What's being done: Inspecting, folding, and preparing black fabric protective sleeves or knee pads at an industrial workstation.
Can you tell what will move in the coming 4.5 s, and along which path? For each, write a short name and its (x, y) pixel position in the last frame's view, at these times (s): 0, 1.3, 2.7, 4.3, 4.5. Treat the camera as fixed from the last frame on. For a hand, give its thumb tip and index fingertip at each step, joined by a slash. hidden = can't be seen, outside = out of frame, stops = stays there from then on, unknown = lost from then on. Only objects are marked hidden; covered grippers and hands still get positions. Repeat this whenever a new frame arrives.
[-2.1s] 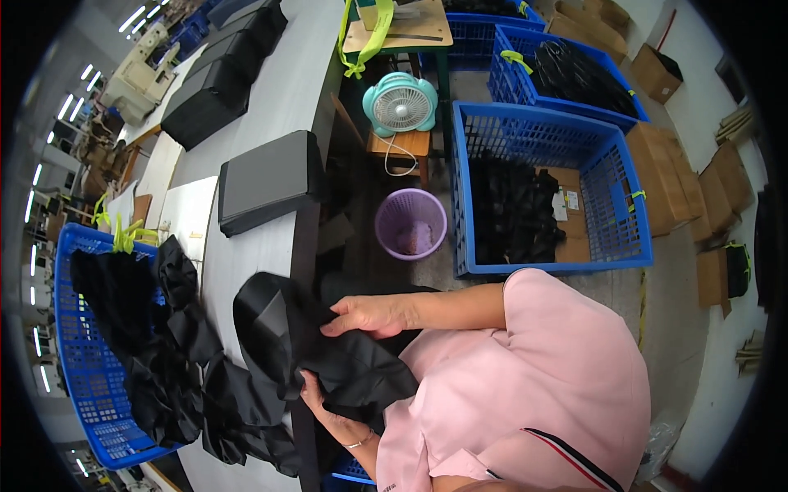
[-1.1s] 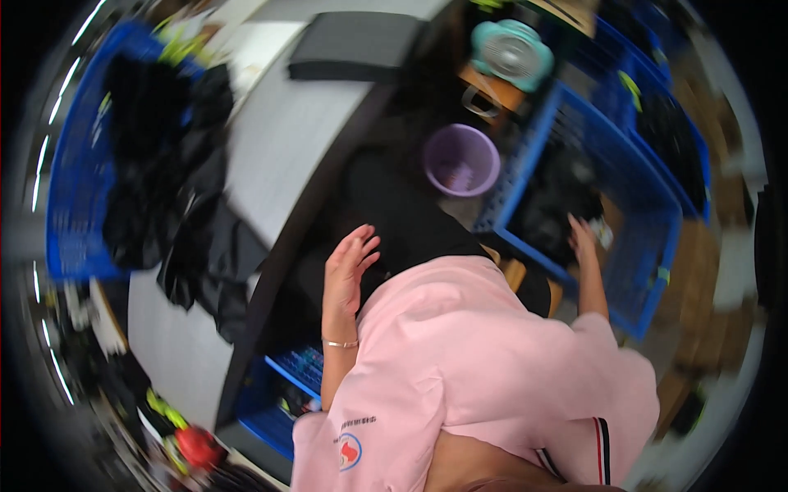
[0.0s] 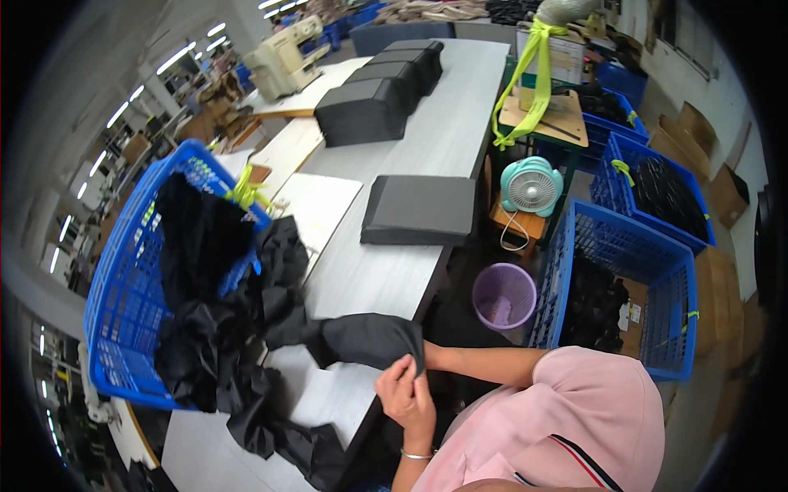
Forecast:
black fabric sleeve: (367, 341) (512, 313) (464, 301) (442, 372) (410, 360)
left hand: (415, 372)/(414, 362) (485, 296)/(484, 295) (445, 269)/(447, 268) (414, 385)/(409, 386) (401, 389)/(408, 381)
right hand: (373, 359)/(360, 347) (462, 265)/(444, 264) (463, 313)/(453, 299) (405, 400)/(410, 404) (420, 395)/(423, 399)

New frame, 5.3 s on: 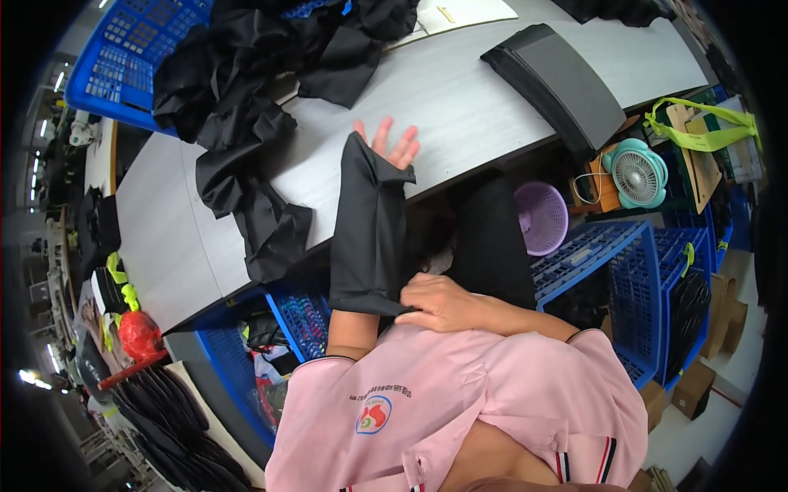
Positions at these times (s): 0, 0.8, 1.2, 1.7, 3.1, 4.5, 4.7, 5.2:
black fabric sleeve: (369, 228) (372, 249) (390, 252) (408, 223) (412, 115) (427, 126) (422, 118) (421, 112)
left hand: (356, 131)/(367, 120) (384, 170)/(382, 152) (408, 185)/(406, 161) (434, 202)/(430, 169) (397, 183)/(402, 171) (386, 165)/(395, 155) (367, 154)/(369, 151) (384, 155)/(380, 147)
right hand: (400, 323)/(409, 311) (469, 203)/(480, 183) (480, 213)/(460, 211) (461, 201)/(474, 153) (484, 92)/(488, 67) (434, 198)/(443, 188) (469, 146)/(470, 137) (449, 170)/(454, 149)

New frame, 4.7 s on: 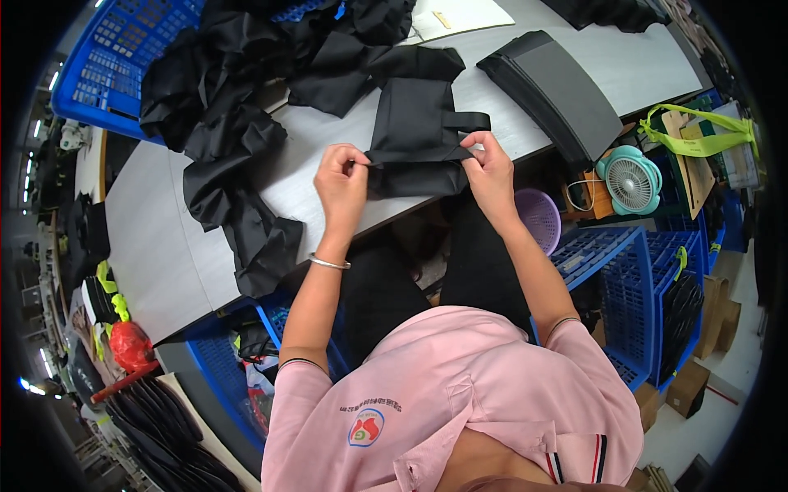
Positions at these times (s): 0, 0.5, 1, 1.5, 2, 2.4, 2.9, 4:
black fabric sleeve: (416, 129) (416, 122) (421, 107) (417, 110) (424, 115) (424, 115) (424, 115) (447, 148)
dark gray foam pad: (564, 90) (564, 90) (564, 90) (564, 83) (516, 114) (406, 239) (495, 226) hidden
left hand: (360, 165)/(361, 163) (376, 167)/(373, 158) (370, 151)/(360, 127) (391, 167)/(368, 143) (463, 230)/(438, 170) (434, 242)/(449, 214) (418, 211)/(416, 194) (460, 250)/(491, 230)
right hand: (464, 158)/(465, 148) (444, 183)/(449, 162) (505, 146)/(523, 113) (564, 117)/(570, 106) (542, 188)/(544, 179) (462, 260)/(461, 256) (505, 255)/(503, 225) (466, 203)/(467, 198)

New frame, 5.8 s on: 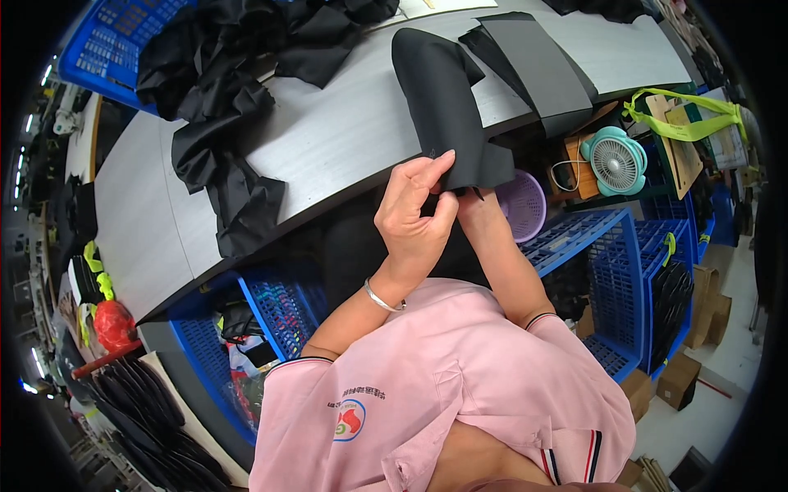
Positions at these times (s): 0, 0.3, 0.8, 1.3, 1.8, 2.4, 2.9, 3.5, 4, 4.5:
black fabric sleeve: (446, 111) (454, 103) (440, 95) (433, 86) (448, 121) (422, 176) (436, 196) (430, 247) (452, 263) (453, 247)
left hand: (443, 191)/(447, 155) (412, 180)/(406, 151) (408, 188)/(415, 182) (431, 185)/(435, 184) (405, 204)/(400, 197) (391, 181)/(395, 165) (392, 201)/(404, 194) (370, 216)/(398, 202) (418, 271)/(426, 249) (420, 225)/(420, 218)
right hand: (471, 139)/(451, 135) (457, 126)/(445, 118) (421, 169)/(423, 162) (410, 167)/(409, 149) (420, 197)/(419, 175) (468, 216)/(469, 203) (457, 199)/(449, 178) (462, 243)/(454, 200) (489, 267)/(483, 235) (522, 225)/(520, 241)

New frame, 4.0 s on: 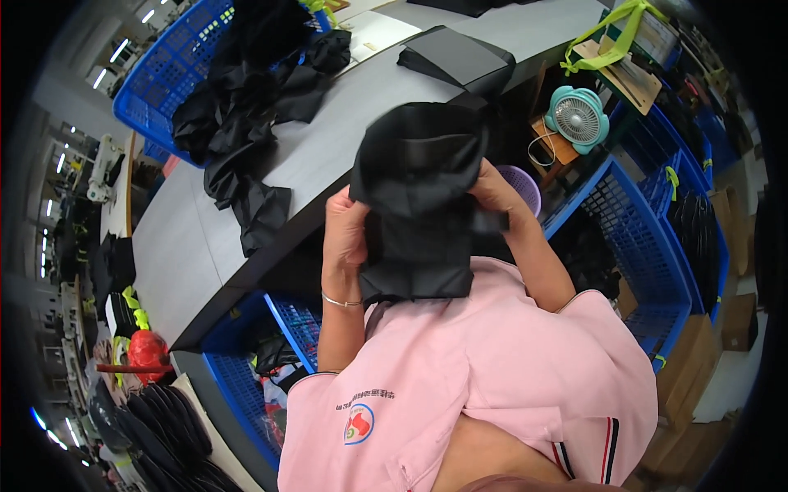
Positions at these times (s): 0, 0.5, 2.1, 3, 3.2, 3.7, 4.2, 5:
black fabric sleeve: (419, 199) (421, 195) (580, 260) hidden hidden hidden hidden hidden
left hand: (379, 190)/(384, 178) (382, 173)/(381, 169) unknown
right hand: (444, 186)/(432, 165) (461, 149)/(471, 168) (590, 273)/(600, 271) (553, 273)/(560, 265) (542, 272)/(548, 263) (533, 275)/(536, 268) (534, 271)/(536, 264) (275, 118)/(255, 94)

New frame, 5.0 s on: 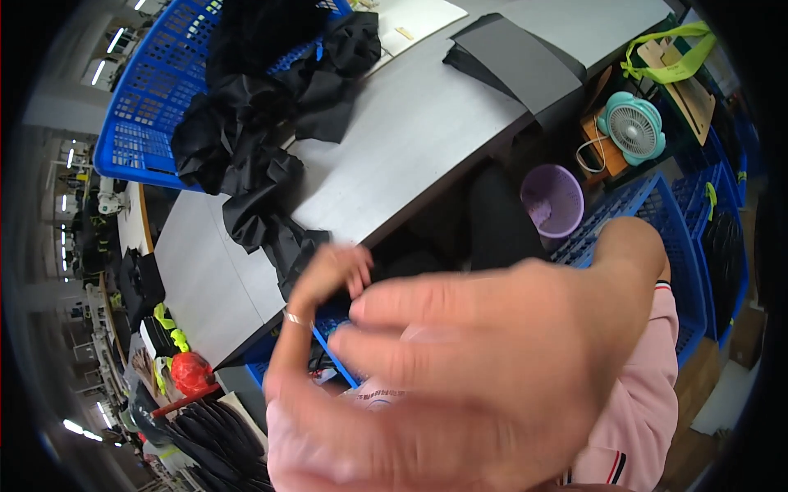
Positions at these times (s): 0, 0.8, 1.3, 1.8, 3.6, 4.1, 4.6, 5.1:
black fabric sleeve: (325, 108) (309, 114) (345, 139) (426, 176) (438, 164) (414, 222) (430, 261) (438, 221)
right hand: (359, 433)/(320, 424) (416, 180)/(403, 171) (420, 182)/(410, 174) (439, 211)/(434, 202) (416, 166)/(406, 164) (450, 191)/(461, 159) (437, 204)/(429, 198) (423, 249)/(415, 242)

